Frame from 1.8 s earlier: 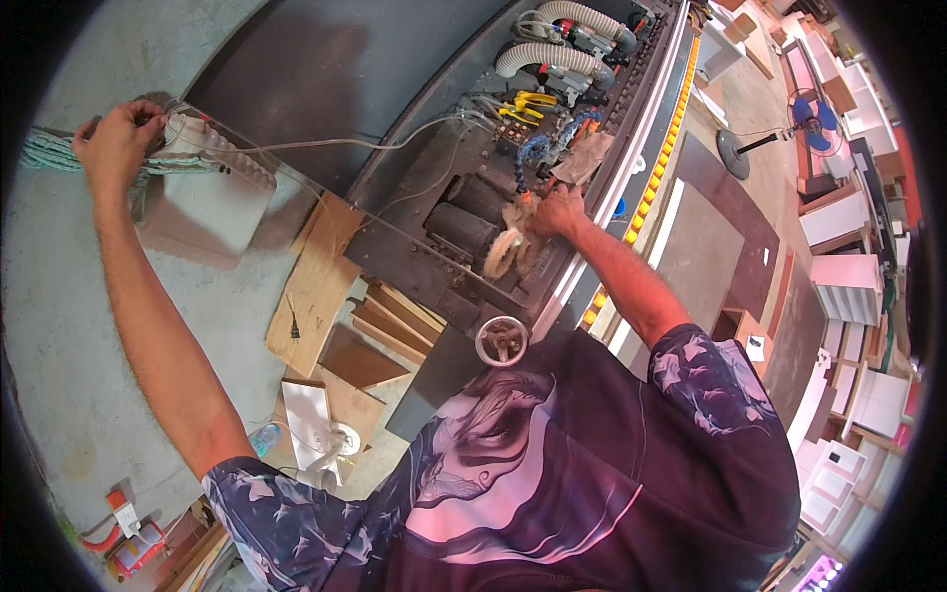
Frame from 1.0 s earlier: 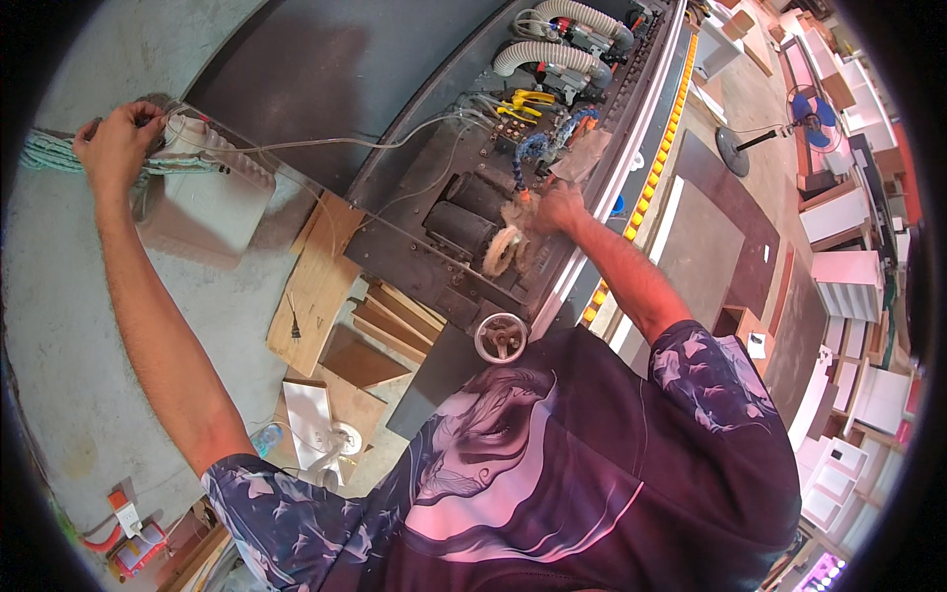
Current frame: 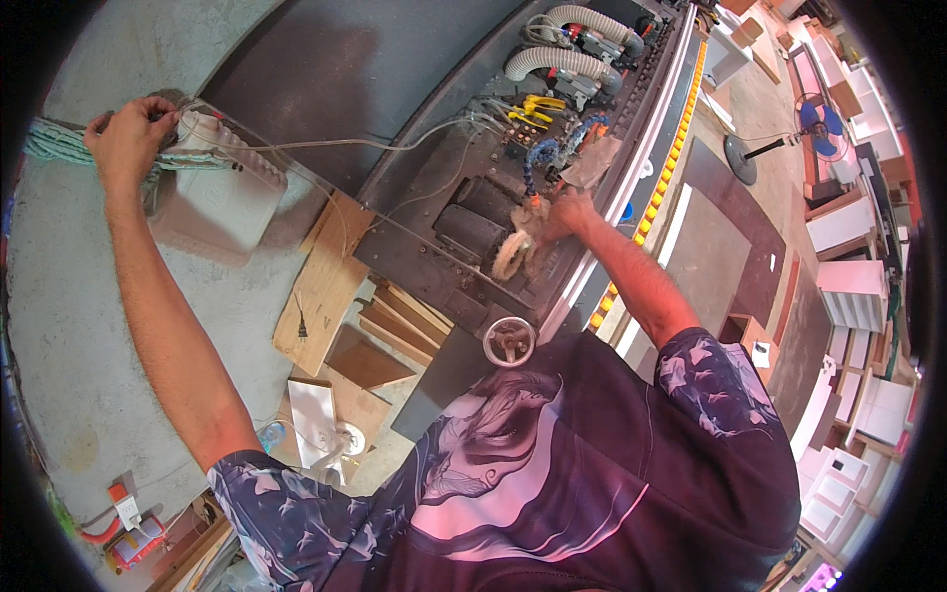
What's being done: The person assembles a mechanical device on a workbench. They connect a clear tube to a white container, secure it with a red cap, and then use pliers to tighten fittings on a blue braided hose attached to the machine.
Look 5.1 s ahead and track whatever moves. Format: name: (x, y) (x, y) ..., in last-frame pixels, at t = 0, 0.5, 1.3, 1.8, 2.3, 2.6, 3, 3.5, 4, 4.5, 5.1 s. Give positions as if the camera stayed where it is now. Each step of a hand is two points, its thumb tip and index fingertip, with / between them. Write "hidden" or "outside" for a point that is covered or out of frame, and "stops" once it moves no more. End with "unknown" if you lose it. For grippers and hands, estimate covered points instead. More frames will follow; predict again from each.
clear plastic tube: (204, 108) (206, 108) (208, 96) (210, 94) (216, 84) (199, 109) (203, 101) (203, 102) (213, 94) (211, 94) (214, 107)
left hand: (170, 113)/(163, 112) (170, 113)/(164, 111) (177, 109)/(171, 110) (179, 110)/(174, 112) (184, 100)/(181, 100) (168, 117)/(165, 117) (171, 113)/(165, 116) (173, 114)/(167, 115) (180, 110)/(182, 108) (183, 107)/(172, 112) (170, 113)/(164, 91)
right hand: (544, 247)/(558, 221) (545, 253)/(559, 218) (546, 252)/(560, 210) (548, 252)/(564, 214) (560, 238)/(571, 211) (568, 205)/(573, 197) (567, 203)/(571, 197) (571, 215)/(569, 205) (532, 143)/(558, 145) (176, 90)/(166, 72) (210, 83)/(204, 87)

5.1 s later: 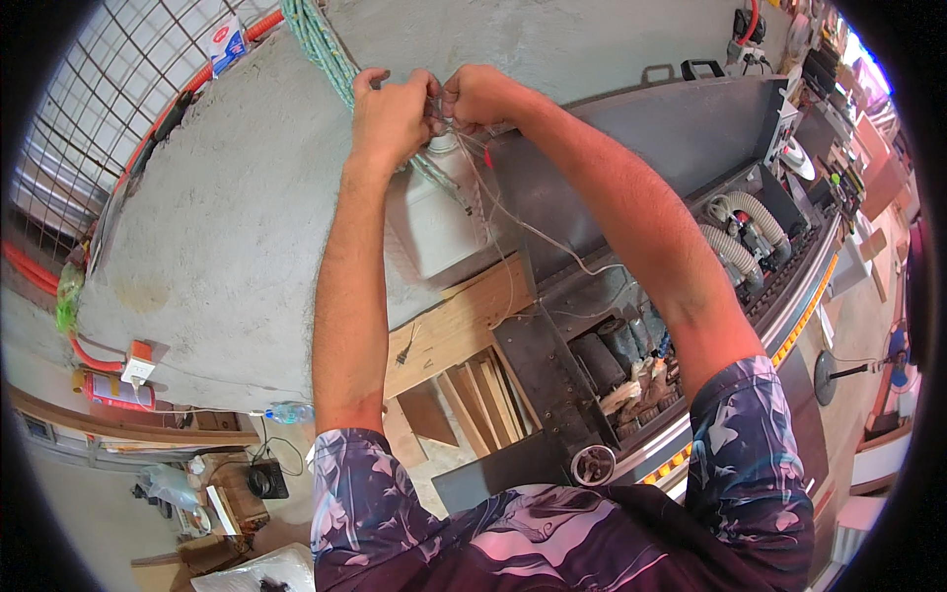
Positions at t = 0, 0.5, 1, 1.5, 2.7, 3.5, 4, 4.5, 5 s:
clear plastic tube: (463, 141) (456, 141) (460, 141) (459, 138) (460, 140) (450, 103) (449, 114) (448, 86) (458, 57)
left hand: (428, 118)/(433, 95) (428, 92)/(424, 77) (424, 118)/(428, 111) (422, 95)/(429, 84) (423, 84)/(428, 77) (423, 95)/(428, 86) (429, 113)/(425, 114) (428, 104)/(425, 96) (429, 107)/(428, 101)
right hand: (466, 116)/(458, 115) (448, 121)/(448, 125) (457, 119)/(454, 121) (461, 115)/(445, 119) (448, 127)/(444, 122) (449, 91)/(451, 93) (442, 103)/(446, 104) (449, 76)/(465, 84) (476, 40)/(479, 54)

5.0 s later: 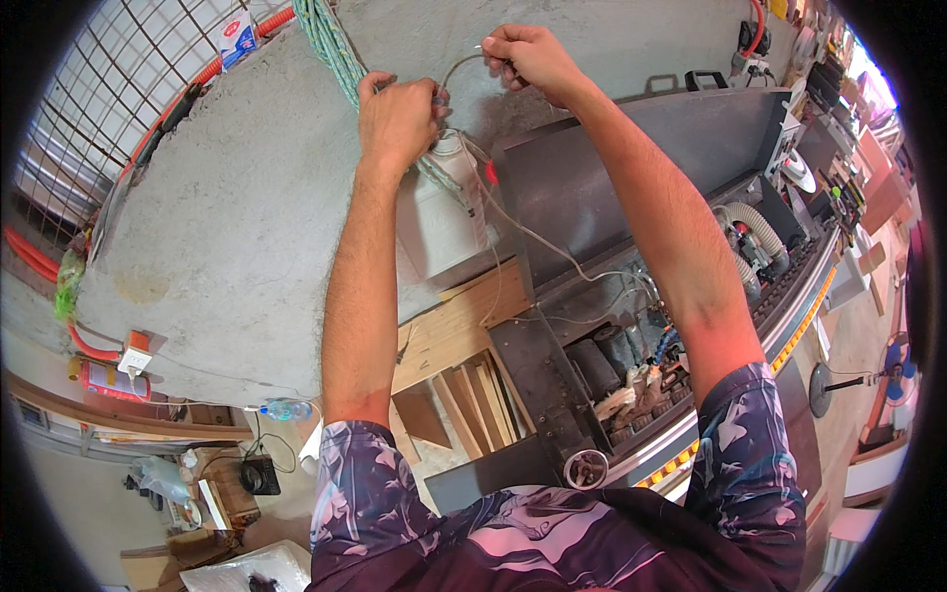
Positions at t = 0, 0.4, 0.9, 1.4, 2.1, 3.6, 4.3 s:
clear plastic tube: (466, 61) (466, 61) (470, 61) (468, 60) (451, 94) (458, 101) (459, 106)
left hand: (436, 109)/(435, 103) (439, 105)/(435, 98) (441, 106)/(436, 92) (443, 106)/(439, 93) (440, 110)/(440, 103) (433, 122)/(439, 101) (440, 129)/(437, 112)
right hand: (485, 44)/(487, 58) (484, 44)/(488, 58) (488, 45)/(491, 59) (484, 42)/(488, 60) (460, 80)/(460, 82) (463, 101)/(466, 109) (465, 106)/(461, 116)

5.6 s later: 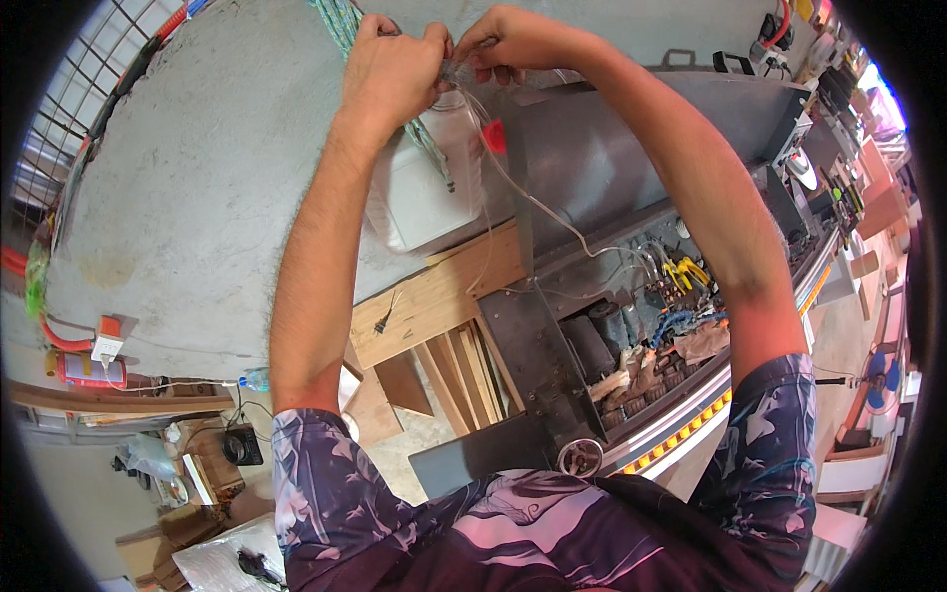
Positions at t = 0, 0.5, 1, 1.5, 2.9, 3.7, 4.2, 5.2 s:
clear plastic tube: (468, 53) (489, 37) (491, 32) (497, 27) (494, 24) (494, 4) stops
left hand: (437, 78)/(439, 50) (431, 75)/(439, 64) (426, 79)/(430, 63) (428, 77)/(430, 60) (430, 70)/(435, 57) (444, 63)/(442, 41) (459, 61)/(444, 40) (451, 56)/(439, 46)
right hand: (484, 61)/(472, 67) (524, 4)/(502, 14) (529, 6)/(508, 13) (551, 30)/(534, 23) (537, 33)/(522, 21) outside outside/(524, 2) (532, 8)/(524, 8)

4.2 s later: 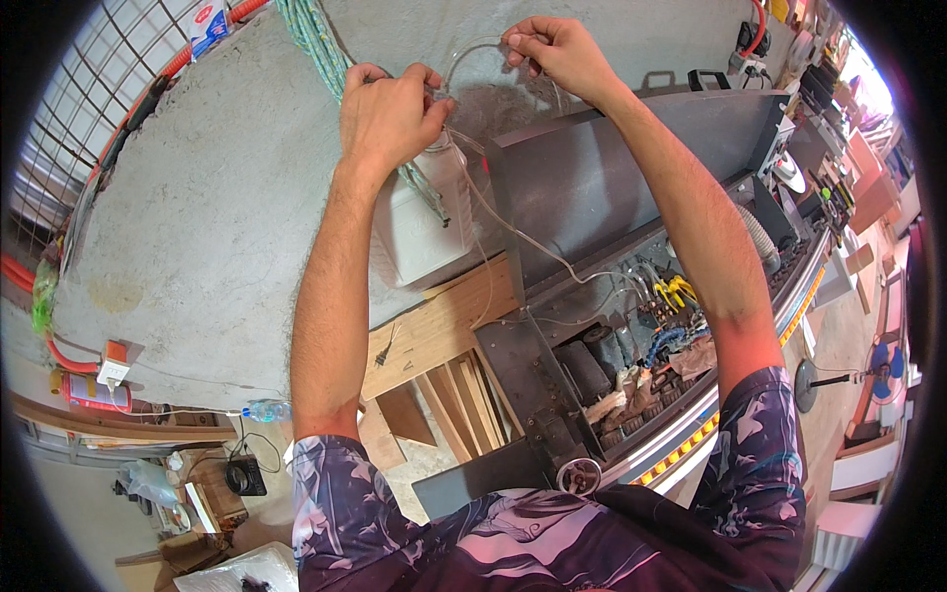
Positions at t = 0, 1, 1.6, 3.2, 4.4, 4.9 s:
clear plastic tube: (478, 46) (478, 50) (480, 52) (451, 70) hidden (434, 122)
left hand: (446, 103)/(432, 83) (438, 99)/(427, 89) (438, 100)/(427, 91) (426, 99)/(415, 84) unknown

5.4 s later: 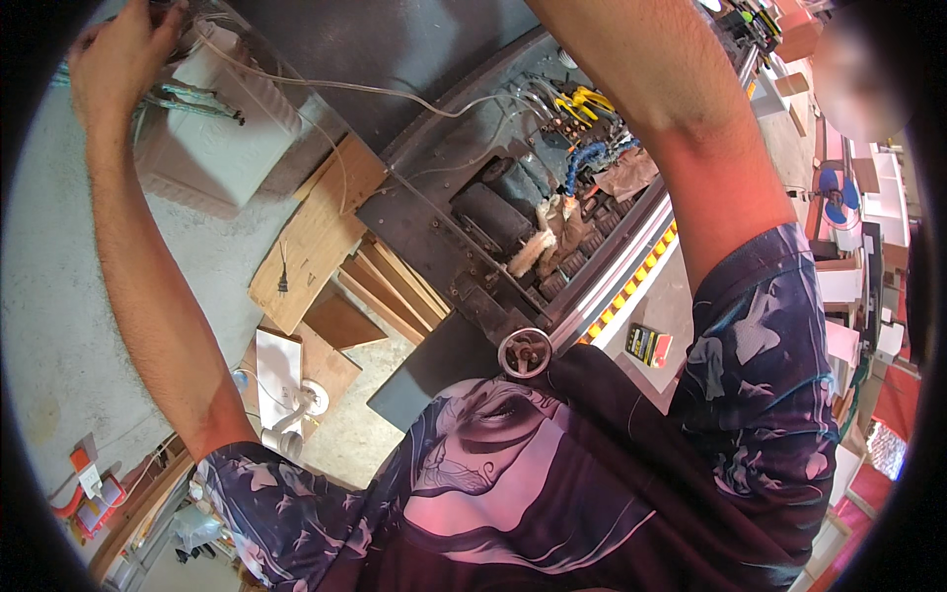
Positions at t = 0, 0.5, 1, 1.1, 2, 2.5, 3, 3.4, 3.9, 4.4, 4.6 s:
clear plastic tube: (204, 21) (198, 22) outside outside outside outside outside outside outside outside outside
left hand: (174, 10)/outside (170, 18)/(153, 0) (183, 6)/(169, 2) (186, 2)/outside (176, 12)/(163, 3) (183, 24)/(182, 11) (176, 25)/(187, 6) outside outside (201, 11)/outside (186, 28)/(208, 14)

